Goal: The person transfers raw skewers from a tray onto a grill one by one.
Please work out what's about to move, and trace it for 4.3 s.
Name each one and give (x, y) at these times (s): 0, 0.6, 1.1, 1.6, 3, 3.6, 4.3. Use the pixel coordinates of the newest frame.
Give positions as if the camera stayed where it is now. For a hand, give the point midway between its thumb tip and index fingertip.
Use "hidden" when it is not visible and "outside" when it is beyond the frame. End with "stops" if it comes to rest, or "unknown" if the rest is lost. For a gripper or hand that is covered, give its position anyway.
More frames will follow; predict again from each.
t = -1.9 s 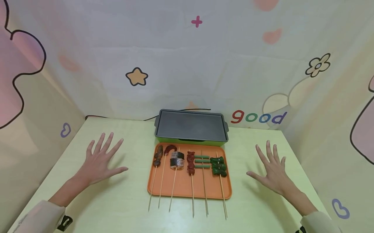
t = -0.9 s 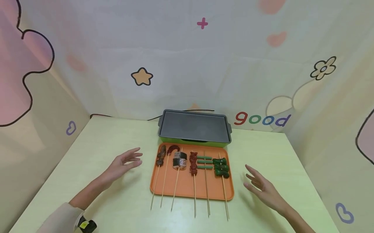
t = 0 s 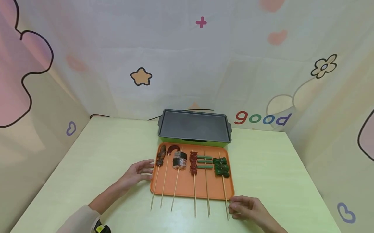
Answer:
green pepper skewer: (221, 167) (221, 167) (221, 166) (221, 165) (220, 137) (223, 126) (221, 130)
right hand: (229, 197) (224, 202) (225, 200) (227, 200) (225, 173) (226, 157) (225, 158)

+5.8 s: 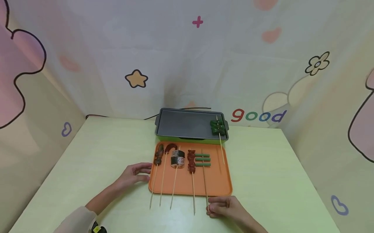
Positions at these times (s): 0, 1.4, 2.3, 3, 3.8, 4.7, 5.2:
green bean skewer: (202, 160) (201, 147) (205, 115) (203, 121) stops
right hand: (210, 198) (212, 194) (209, 151) (207, 147) (208, 153) (203, 189) (198, 197)

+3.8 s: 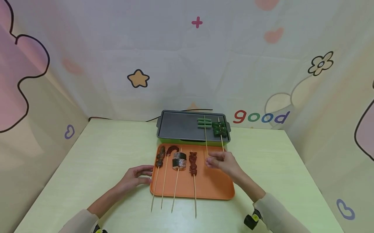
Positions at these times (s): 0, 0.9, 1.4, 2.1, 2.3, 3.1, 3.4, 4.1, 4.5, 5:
red meat skewer: (193, 163) (193, 163) (193, 163) (193, 162) (193, 162) (193, 160) (192, 156) (195, 134) (192, 128) (193, 126)
right hand: (209, 155) (204, 192) (199, 199) (198, 201) (199, 201) (202, 201) (202, 200) (198, 176) (194, 163) (194, 157)

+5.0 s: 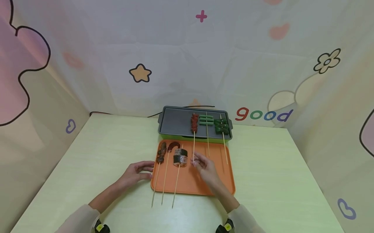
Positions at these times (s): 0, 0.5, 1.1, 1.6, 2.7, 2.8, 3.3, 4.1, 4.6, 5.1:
brown meat skewer: (161, 152) (161, 152) (161, 152) (161, 152) (162, 152) (162, 152) (162, 153) (156, 148) (144, 129) (161, 118)
left hand: (158, 165) (158, 165) (159, 165) (159, 165) (160, 191) (160, 191) (161, 189) (154, 189) (147, 169) (161, 154)
right hand: (195, 155) (196, 156) (220, 175) (232, 167) (231, 171) stops

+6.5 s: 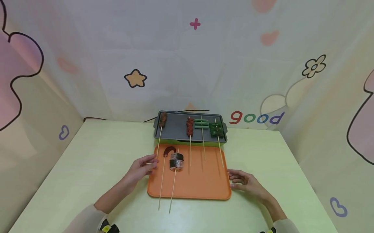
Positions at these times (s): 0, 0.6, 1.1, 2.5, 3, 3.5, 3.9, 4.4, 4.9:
curved red sausage skewer: (169, 149) (169, 149) (169, 148) (169, 149) (169, 148) (181, 145) (177, 138) (173, 120) (172, 117)
left hand: (161, 157) (159, 195) (165, 194) (171, 195) (167, 195) (166, 195) (166, 192) (169, 163) (171, 147)

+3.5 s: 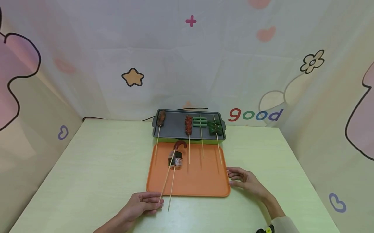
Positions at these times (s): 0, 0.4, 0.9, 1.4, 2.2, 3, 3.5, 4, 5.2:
curved red sausage skewer: (179, 143) (175, 136) (171, 119) (170, 115) stops
left hand: (165, 194) (165, 190) (168, 161) (169, 145) (167, 146) (169, 185) (172, 194) stops

